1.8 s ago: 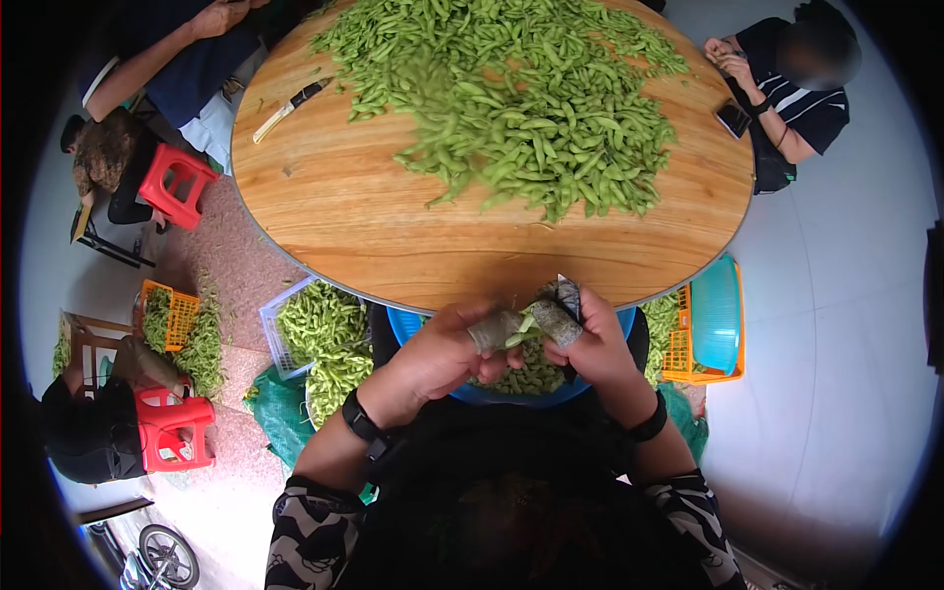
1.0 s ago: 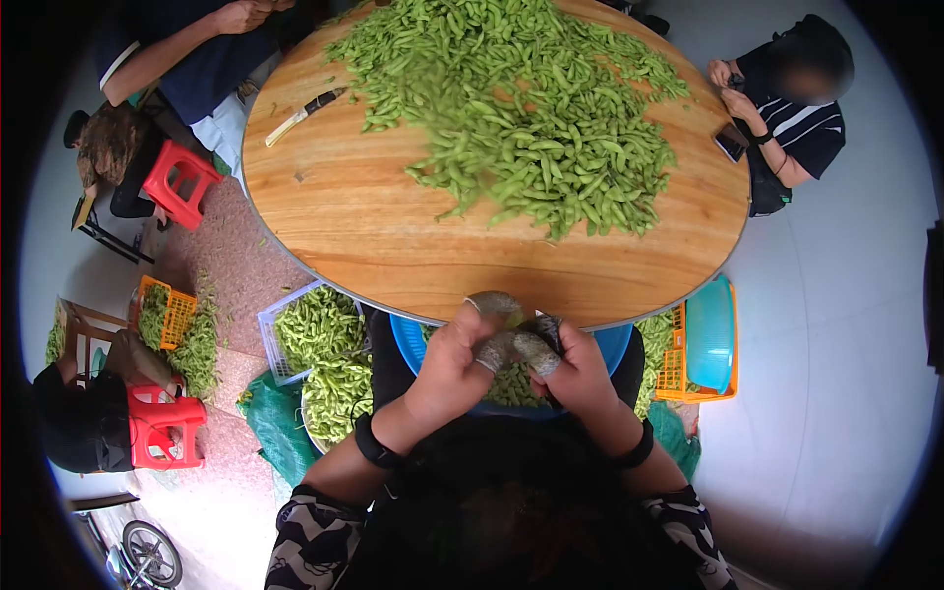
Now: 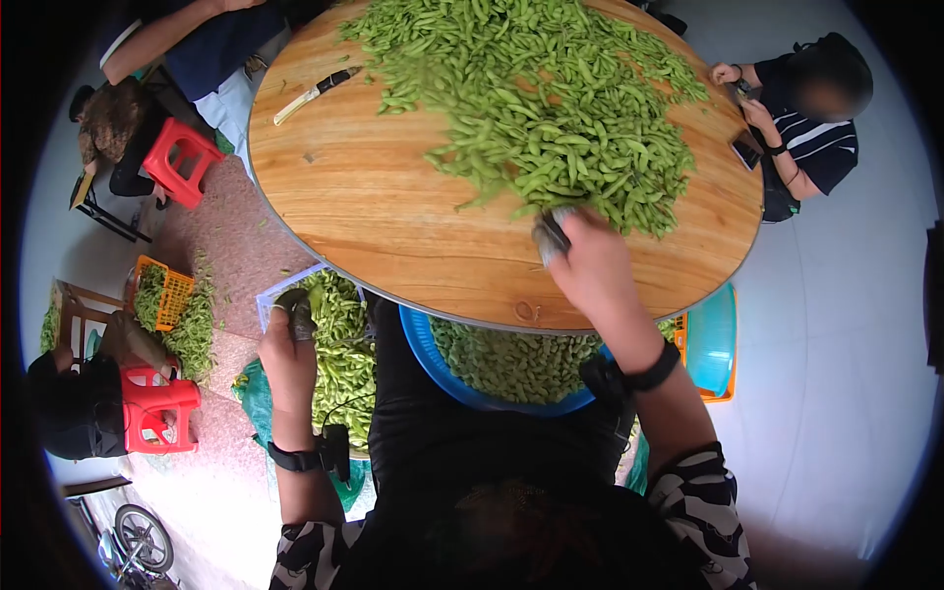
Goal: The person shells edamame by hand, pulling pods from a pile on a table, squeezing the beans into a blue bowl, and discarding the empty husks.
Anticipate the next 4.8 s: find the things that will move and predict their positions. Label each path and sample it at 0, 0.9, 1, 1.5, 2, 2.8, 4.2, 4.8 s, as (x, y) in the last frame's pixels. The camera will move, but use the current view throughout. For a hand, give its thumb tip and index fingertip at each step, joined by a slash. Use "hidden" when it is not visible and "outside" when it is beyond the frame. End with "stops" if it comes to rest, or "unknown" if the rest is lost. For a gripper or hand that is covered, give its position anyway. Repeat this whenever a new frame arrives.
green edamame pod: hidden hidden hidden hidden (531, 276) (530, 321) (547, 346) (541, 337)
small black-handled knife: (555, 232) (552, 208) (532, 206) (586, 208) (579, 265) (575, 342) (570, 362) (564, 355)
left hand: (302, 314)/(298, 298) (563, 309)/(568, 268) (568, 306)/(576, 270) (513, 320)/(489, 244) (344, 300)/(332, 269) (526, 345)/(535, 330) (535, 367)/(546, 353) (524, 362)/(539, 347)
right hand: (548, 241)/(554, 221) (545, 224)/(555, 209) (528, 222)/(538, 205) (575, 221)/(588, 210) (555, 278)/(557, 267) (550, 358)/(545, 320) (570, 394)/(554, 351) (562, 390)/(549, 334)

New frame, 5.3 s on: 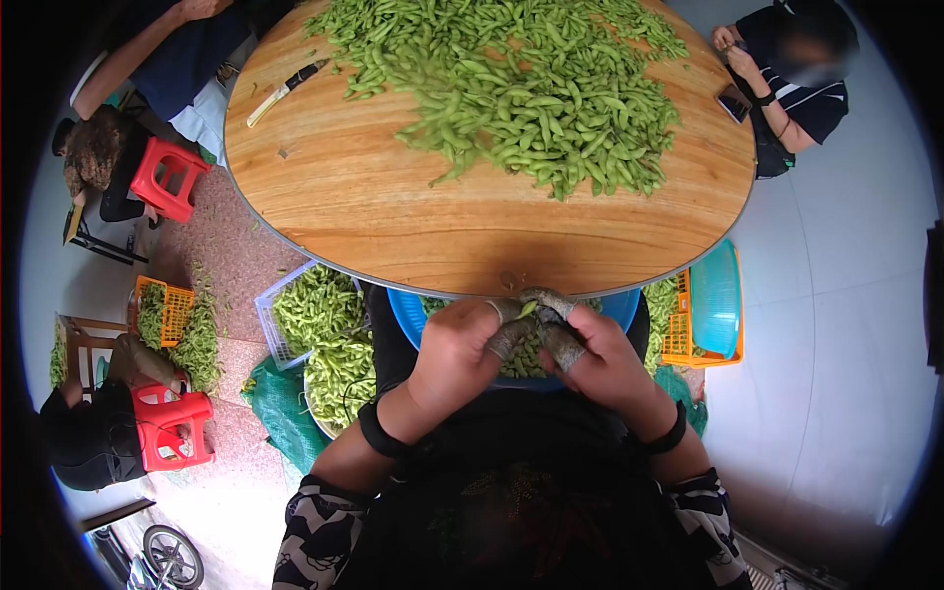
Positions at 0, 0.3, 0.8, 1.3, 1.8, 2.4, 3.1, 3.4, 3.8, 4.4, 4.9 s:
green edamame pod: hidden hidden hidden hidden hidden hidden (506, 244) (512, 259) (518, 273) (530, 282) (536, 278)
small black-handled knife: (550, 319) (549, 324) (559, 316) (563, 316) (560, 311) (556, 115) (547, 245) (538, 271) (540, 276) (550, 289) (579, 279)
left hand: (512, 324)/(516, 309) (516, 346)/(526, 333) (518, 338)/(517, 328) (506, 352)/(510, 344) (531, 358)/(539, 350) (290, 307)/(283, 322) (507, 278)/(518, 269) (508, 296)/(520, 282) (503, 302)/(506, 288) (508, 306)/(498, 298) (513, 303)/(522, 311)
right hand: (551, 337)/(530, 303) (553, 337)/(526, 317) (563, 337)/(539, 315) (552, 335)/(549, 307) (547, 336)/(540, 330) (543, 127)/(561, 115) (548, 264)/(537, 238) (545, 303)/(523, 274) (541, 291)/(520, 259) (547, 307)/(529, 280) (557, 293)/(555, 260)

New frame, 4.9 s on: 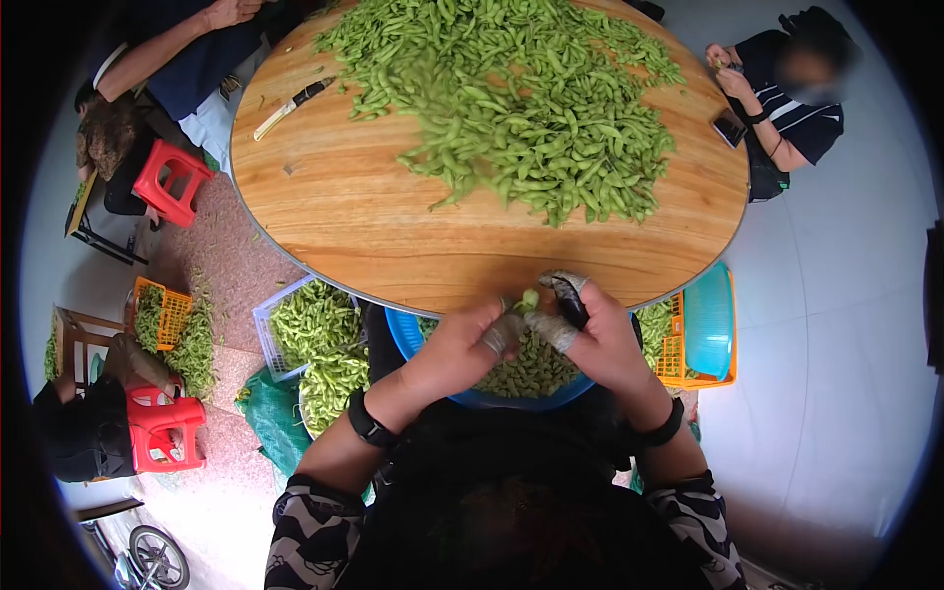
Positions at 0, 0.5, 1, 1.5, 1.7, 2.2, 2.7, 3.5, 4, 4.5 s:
green edamame pod: (528, 302) (499, 310) (429, 297) (361, 284) hidden hidden hidden hidden hidden hidden
green edamame pod: hidden hidden hidden hidden hidden (513, 252) (513, 299) (516, 314) hidden hidden
small black-handled knife: (569, 304) (558, 315) (542, 315) (541, 206) (522, 182) (556, 236) (533, 309) (536, 325) (551, 329) (507, 209)
left hand: (506, 326)/(514, 334) (456, 348)/(485, 334) (500, 348)/(508, 342) (349, 313)/(355, 317) (294, 311)/(279, 324) (489, 297)/(486, 282) (488, 332)/(505, 328) (480, 341)/(500, 319) (504, 365)/(507, 352) (308, 338)/(285, 314)
right hand: (548, 317)/(547, 285) (546, 336)/(546, 307) (520, 339)/(513, 332) (537, 216)/(546, 200) (530, 191)/(541, 180) (524, 224)/(530, 227) (544, 334)/(520, 295) (533, 347)/(518, 323) (541, 347)/(538, 320) (494, 221)/(512, 206)

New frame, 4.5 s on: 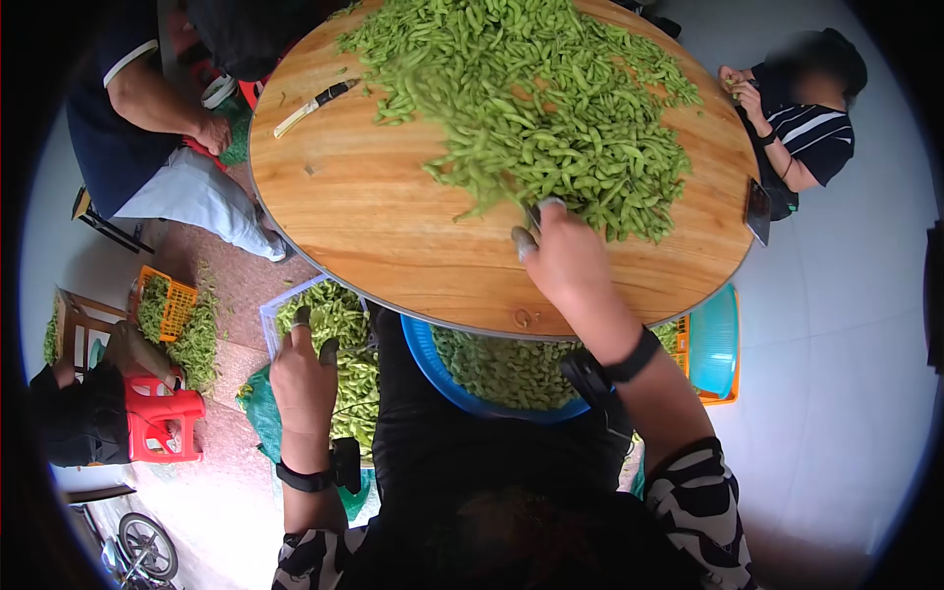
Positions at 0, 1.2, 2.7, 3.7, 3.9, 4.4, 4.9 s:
green edamame pod: hidden hidden hidden hidden (566, 250) (538, 305) (543, 342)
small black-handled knife: (533, 224) (546, 336) (558, 339) (613, 218) (617, 280) (559, 324) (563, 352)
left hand: (325, 342)/(302, 316) (518, 346)/(523, 345) (518, 376)/(531, 360) (403, 326)/(399, 296) (535, 331)/(549, 311) (531, 345)/(543, 338) (525, 375)/(534, 370)
right hand: (520, 236)/(538, 222) (564, 361)/(532, 310) (544, 354)/(547, 321) (603, 225)/(610, 215) (589, 282)/(600, 265) (558, 352)/(541, 309) (570, 363)/(555, 366)

